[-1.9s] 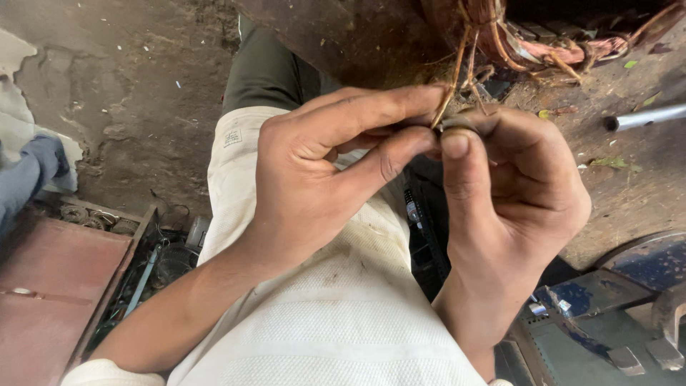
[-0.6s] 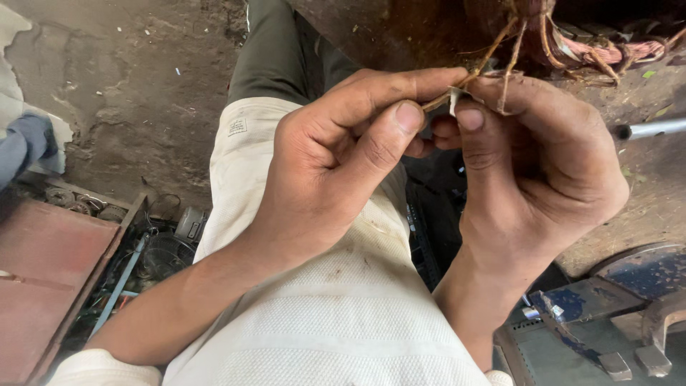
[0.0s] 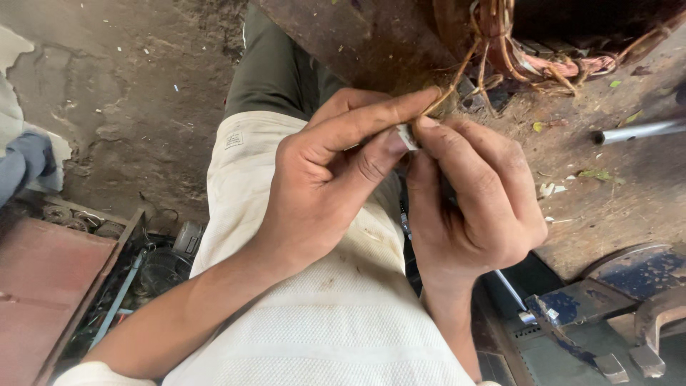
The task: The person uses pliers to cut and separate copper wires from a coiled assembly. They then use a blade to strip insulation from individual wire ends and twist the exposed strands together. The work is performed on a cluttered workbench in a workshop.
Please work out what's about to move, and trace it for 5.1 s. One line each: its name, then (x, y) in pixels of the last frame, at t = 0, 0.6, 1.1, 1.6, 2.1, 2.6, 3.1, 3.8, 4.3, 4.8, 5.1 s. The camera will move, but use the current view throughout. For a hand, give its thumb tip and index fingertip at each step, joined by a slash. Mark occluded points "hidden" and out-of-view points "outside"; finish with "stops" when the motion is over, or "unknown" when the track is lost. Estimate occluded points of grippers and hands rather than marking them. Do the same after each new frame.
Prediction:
razor blade: (407, 137) (443, 107) (414, 136) (392, 142) (470, 124) (417, 107) (402, 127) (446, 137) (436, 102) (399, 122) (430, 91)
sleeved copper lead wire of the coil: (445, 94) (468, 68) (452, 86) (435, 90) (448, 92) (445, 68) (443, 75) (452, 81) (449, 68) (442, 75) (451, 54)
right hand: (426, 134)/(441, 129) (453, 115)/(470, 113) (437, 128)/(458, 119) (424, 121)/(442, 106) (460, 129)/(479, 125) (431, 117)/(449, 105) (418, 129)/(437, 117) (451, 125)/(481, 112) (450, 111)/(476, 97) (425, 130)/(444, 114) (447, 103)/(466, 89)

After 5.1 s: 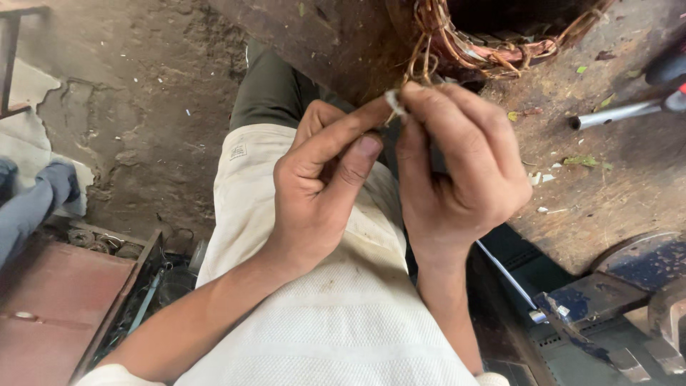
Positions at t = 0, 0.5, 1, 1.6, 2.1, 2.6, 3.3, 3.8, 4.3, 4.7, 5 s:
razor blade: (394, 104) (379, 130) (425, 109) (457, 131) (481, 147) (462, 136) (462, 137) (456, 137) (466, 140) stops
sleeved copper lead wire of the coil: (409, 71) (410, 82) (413, 95) (421, 101) (428, 110) (418, 114) (421, 112) (418, 106) (426, 113) stops
left hand: (380, 148)/(384, 114) (379, 145)/(383, 110) (379, 153)/(385, 118) (390, 155)/(384, 116) (390, 152)/(418, 110) (403, 133)/(411, 109) (409, 135)/(409, 116) (409, 130)/(409, 112) (421, 138)/(422, 125) (419, 140)/(419, 128) (418, 139)/(419, 129)
right hand: (413, 111)/(423, 100) (402, 119)/(414, 104) (425, 98)/(436, 87) (590, 110)/(614, 101) (490, 140)/(489, 141) (442, 134)/(461, 121) (441, 133)/(456, 127) (435, 138)/(452, 132) (448, 142)/(463, 134) stops

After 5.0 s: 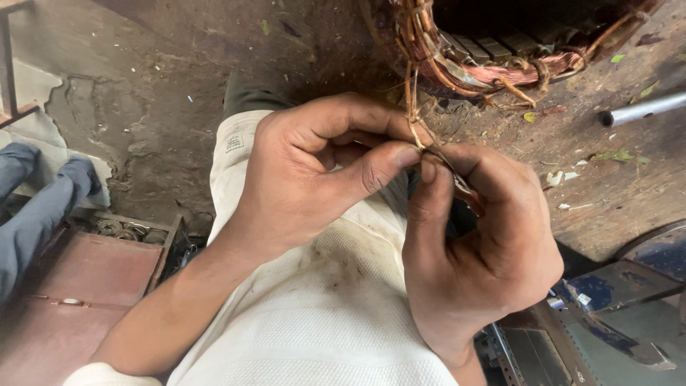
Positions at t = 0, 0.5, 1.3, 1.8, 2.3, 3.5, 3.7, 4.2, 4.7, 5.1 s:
razor blade: (452, 174) (450, 174) (450, 171) (444, 179) hidden outside stops
sleeved copper lead wire of the coil: (413, 124) (414, 123) (412, 125) (407, 131) (409, 129) (429, 139) (425, 134) (433, 123) (420, 118) (400, 122)
left hand: (400, 161)/(404, 143) (400, 157)/(407, 137) (396, 157)/(406, 136) (394, 157)/(404, 136) (404, 164)/(417, 145) (401, 158)/(398, 121) (423, 167)/(419, 125) (427, 137)/(423, 120) (401, 132)/(380, 129) (386, 147)/(361, 140)
right hand: (437, 158)/(455, 158) (434, 158)/(448, 154) (431, 160)/(453, 144) (426, 171)/(447, 158) (664, 94)/outside (465, 168)/(486, 169) (467, 161)/(483, 162) (476, 150)/(495, 145) outside outside

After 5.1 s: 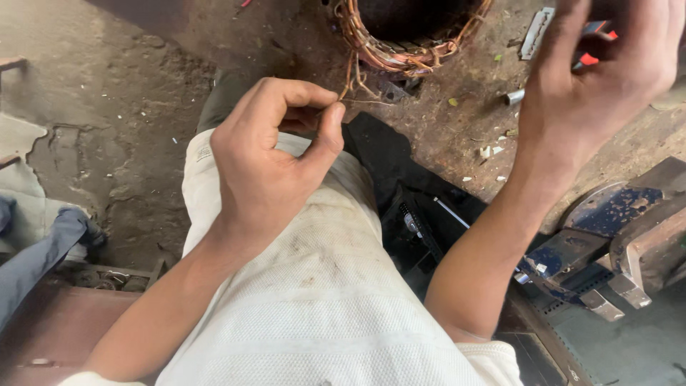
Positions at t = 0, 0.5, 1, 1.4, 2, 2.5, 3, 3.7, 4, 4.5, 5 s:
razor blade: (536, 32) (534, 29) (450, 90) (382, 139) (339, 100) (323, 106) (320, 101) (338, 109) (414, 89) (540, 58) (540, 58)
sleeved copper lead wire of the coil: (346, 90) (359, 97) (355, 105) (347, 90) (346, 84) (342, 82) (345, 79) (365, 80) (369, 70) (369, 70) (385, 98)
left hand: (340, 109)/(323, 104) (346, 121)/(325, 102) (338, 131)/(318, 105) (318, 120)/(305, 114) (314, 115)/(298, 120) (312, 118)/(297, 113) (317, 114)/(302, 116) (312, 125)/(293, 124) (231, 74)/(212, 53) (337, 108)/(337, 91) (352, 154)/(349, 138)
right hand: outside (527, 47)/(549, 16) (495, 104)/(506, 96) (374, 153)/(386, 130) (343, 112)/(353, 104) (334, 107)/(338, 104) (341, 108)/(339, 98) (346, 115)/(355, 107) (445, 105)/(450, 97) (445, 112)/(441, 100) (389, 154)/(405, 153)

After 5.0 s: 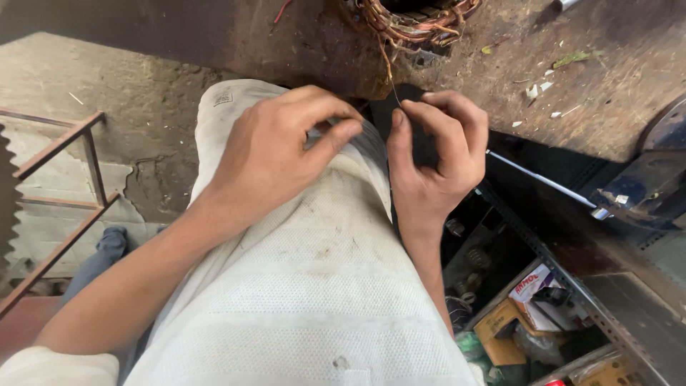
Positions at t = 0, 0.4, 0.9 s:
short red insulated wire: (282, 12) (282, 12) (320, 117)
left hand: (353, 124)/(350, 112) (376, 92)/(319, 39) (316, 129)/(306, 123)
right hand: (394, 120)/(408, 114) (503, 84)/(516, 66) outside

